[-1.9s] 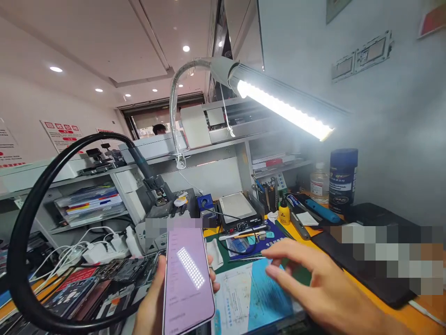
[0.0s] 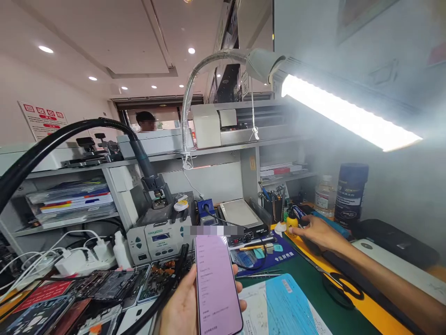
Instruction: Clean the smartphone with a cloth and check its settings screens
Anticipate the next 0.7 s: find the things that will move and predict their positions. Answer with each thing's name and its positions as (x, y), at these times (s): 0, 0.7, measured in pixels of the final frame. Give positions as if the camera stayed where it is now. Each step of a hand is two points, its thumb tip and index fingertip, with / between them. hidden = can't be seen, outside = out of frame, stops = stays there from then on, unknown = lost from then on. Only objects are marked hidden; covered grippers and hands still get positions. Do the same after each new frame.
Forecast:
left hand: (206, 264)/(233, 264) (200, 261)/(225, 257)

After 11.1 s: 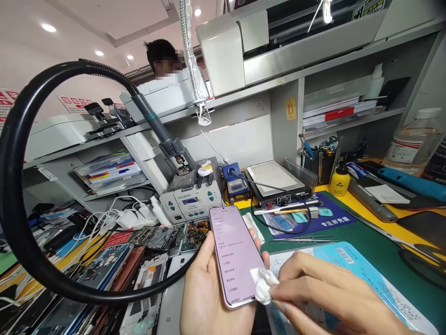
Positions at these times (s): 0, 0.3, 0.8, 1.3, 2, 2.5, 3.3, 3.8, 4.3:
white smartphone: (236, 255) (233, 253) (233, 246) (238, 248) (245, 247) (238, 247) (245, 246) (243, 249) (229, 244)
crumpled white cleaning cloth: (263, 284) (257, 283) (229, 290) (281, 253) (286, 245) (274, 251) (286, 241) (288, 248) (295, 260)
left hand: (219, 231)/(234, 220) (216, 230)/(233, 221) (228, 232)/(248, 231) (218, 229)/(232, 222) (225, 231)/(240, 227) (230, 234)/(250, 234) (225, 233)/(239, 228) (222, 234)/(243, 229) (231, 235)/(226, 224)
right hand: (286, 302)/(273, 302) (277, 298)/(265, 303) (248, 312)/(232, 312) (284, 256)/(280, 265) (289, 260)/(280, 259) (288, 275)/(277, 277) (298, 259)/(287, 266) (292, 262)/(288, 273) (296, 274)/(294, 287)

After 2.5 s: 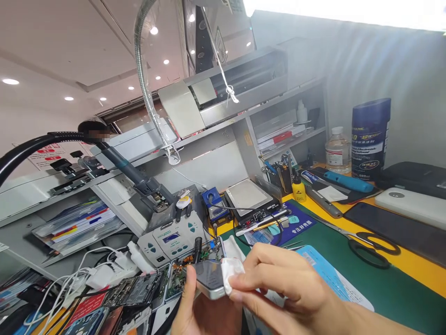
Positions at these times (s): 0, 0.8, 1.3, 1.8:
crumpled white cleaning cloth: (232, 274) (247, 261) (246, 267) (250, 277)
left hand: (205, 266)/(221, 261) (199, 266)/(209, 258) (198, 267)/(213, 258) (202, 268)/(203, 256)
right hand: (243, 292)/(234, 297) (256, 275)/(249, 285) (249, 279)/(247, 291) (249, 290)/(252, 303)

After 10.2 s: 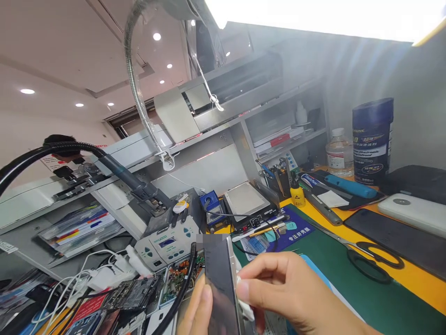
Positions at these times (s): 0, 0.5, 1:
crumpled white cleaning cloth: (243, 296) (235, 304) (241, 294)
right hand: (234, 295)/(238, 295) (229, 302)/(232, 312) (238, 287)/(233, 294)

